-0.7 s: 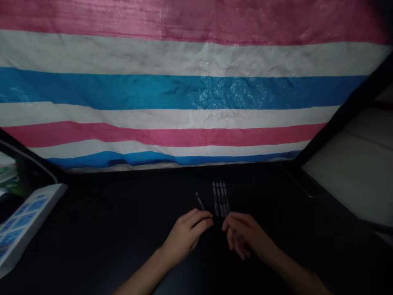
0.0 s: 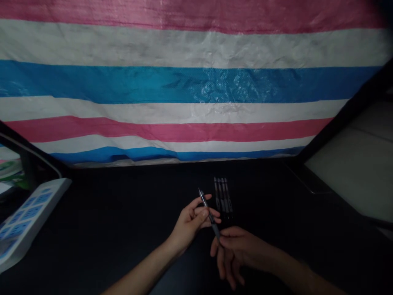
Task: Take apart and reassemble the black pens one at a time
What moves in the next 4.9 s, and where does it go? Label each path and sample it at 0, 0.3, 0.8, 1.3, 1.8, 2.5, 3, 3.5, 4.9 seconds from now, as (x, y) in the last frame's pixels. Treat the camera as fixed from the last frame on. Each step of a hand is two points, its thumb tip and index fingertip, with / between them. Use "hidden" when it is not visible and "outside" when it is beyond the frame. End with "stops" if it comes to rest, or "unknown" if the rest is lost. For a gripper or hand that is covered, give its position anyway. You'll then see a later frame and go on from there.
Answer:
black retractable pen: (210, 216) (210, 218) (211, 220) (213, 224) (212, 222) (212, 223) (207, 221) (208, 220) (209, 218)
left hand: (210, 210)/(212, 198) (211, 211)/(210, 208) (211, 212)/(214, 207) (215, 214)/(216, 208) (214, 212)/(215, 207) (214, 212)/(215, 208) (203, 201)/(202, 203) (204, 202)/(203, 204) (212, 212)/(209, 211)
right hand: (217, 235)/(214, 254) (215, 233)/(216, 251) (215, 234)/(216, 244) (216, 233)/(211, 243) (216, 234)/(208, 237) (214, 238)/(211, 246) (218, 264)/(220, 255) (217, 258)/(219, 252) (215, 237)/(219, 238)

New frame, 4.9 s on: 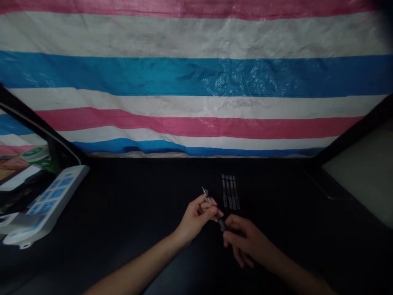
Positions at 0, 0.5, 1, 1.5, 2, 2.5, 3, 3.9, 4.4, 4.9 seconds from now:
black retractable pen: (216, 212) (217, 213) (218, 214) (216, 213) (212, 212) (212, 215) (211, 214) (210, 212) (213, 198) (221, 195)
left hand: (219, 207)/(217, 206) (220, 206)/(217, 207) (221, 208)/(217, 208) (219, 210)/(220, 208) (216, 204)/(206, 181) (216, 205)/(208, 186) (213, 201)/(207, 186) (211, 198)/(205, 185) (218, 188)/(213, 173) (218, 185)/(216, 174)
right hand: (222, 231)/(225, 233) (223, 224)/(223, 236) (221, 234)/(229, 238) (222, 228)/(223, 240) (224, 225)/(221, 231) (224, 226)/(221, 233) (224, 227)/(220, 233) (225, 229)/(221, 235) (232, 216)/(221, 201) (236, 212)/(225, 206)

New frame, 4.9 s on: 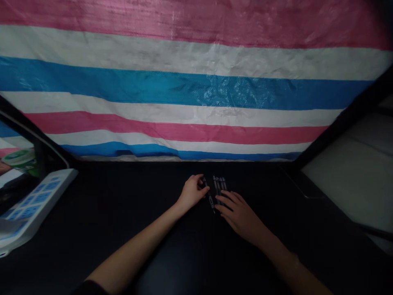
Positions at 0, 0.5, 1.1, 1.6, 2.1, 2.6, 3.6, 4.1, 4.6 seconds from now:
black retractable pen: (216, 189) (216, 189) (221, 197) (205, 209) (207, 208) (209, 212) stops
left hand: (208, 187)/(206, 177) (208, 216)/(218, 206) (208, 213)/(217, 205) (202, 192)/(206, 195) (207, 197)/(209, 200) (209, 200)/(211, 203) (209, 199)/(211, 202) stops
right hand: (224, 212)/(214, 207) (223, 215)/(214, 213) (239, 205)/(237, 202) (215, 235)/(210, 214) (213, 228)/(216, 244) (215, 224)/(206, 237) (213, 225)/(210, 234) (213, 228)/(213, 232) (212, 226)/(208, 231)

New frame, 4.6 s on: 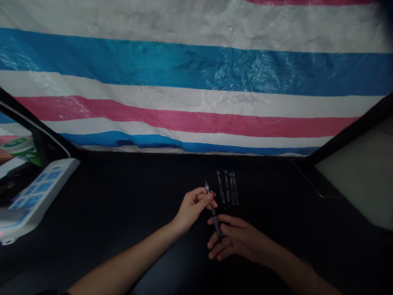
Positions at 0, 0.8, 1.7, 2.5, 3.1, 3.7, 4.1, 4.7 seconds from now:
left hand: (215, 194)/(216, 197) (212, 191)/(212, 196) (208, 188)/(209, 193) (213, 194)/(213, 199) (212, 193)/(213, 198) (212, 193)/(212, 198) (213, 194)/(212, 200) (216, 202)/(213, 180)
right hand: (218, 225)/(213, 229) (217, 242)/(219, 240) (218, 241)/(219, 239) (221, 217)/(218, 231) (218, 223)/(223, 231) (216, 226)/(224, 231) (217, 228)/(225, 237) (219, 222)/(219, 227)

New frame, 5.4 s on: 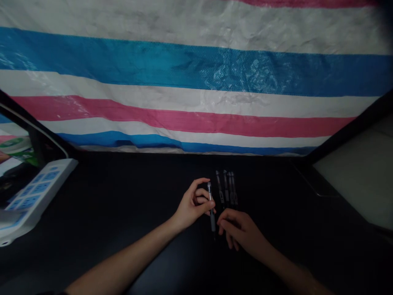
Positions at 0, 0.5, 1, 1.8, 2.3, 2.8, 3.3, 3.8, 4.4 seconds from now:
black retractable pen: (212, 209) (212, 210) (211, 206) (216, 200) (221, 195) (217, 189) stops
black retractable pen: (227, 189) (227, 189) (227, 189) (227, 189) (227, 189) (227, 189) (228, 189) (241, 199) (214, 214)
left hand: (216, 203)/(209, 182) (215, 202)/(208, 181) (215, 201)/(206, 178) (216, 191)/(208, 172) (218, 192)/(219, 172) (221, 211)/(227, 202) (221, 212)/(226, 202) (213, 199)/(214, 201) (209, 196)/(214, 198)
right hand: (220, 223)/(220, 229) (220, 223)/(220, 229) (219, 223)/(220, 230) (232, 209)/(231, 215) (235, 206)/(228, 201) (231, 208)/(221, 203) (230, 208)/(221, 205) (258, 210)/(259, 208) (221, 237)/(220, 221)

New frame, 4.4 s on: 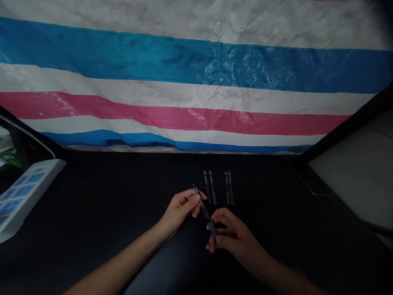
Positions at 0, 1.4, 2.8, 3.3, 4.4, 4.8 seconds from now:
right hand: (214, 238)/(213, 221) (212, 225)/(216, 240) (211, 232)/(211, 229) (211, 239)/(209, 240) (210, 243)/(217, 236) (212, 229)/(211, 236)

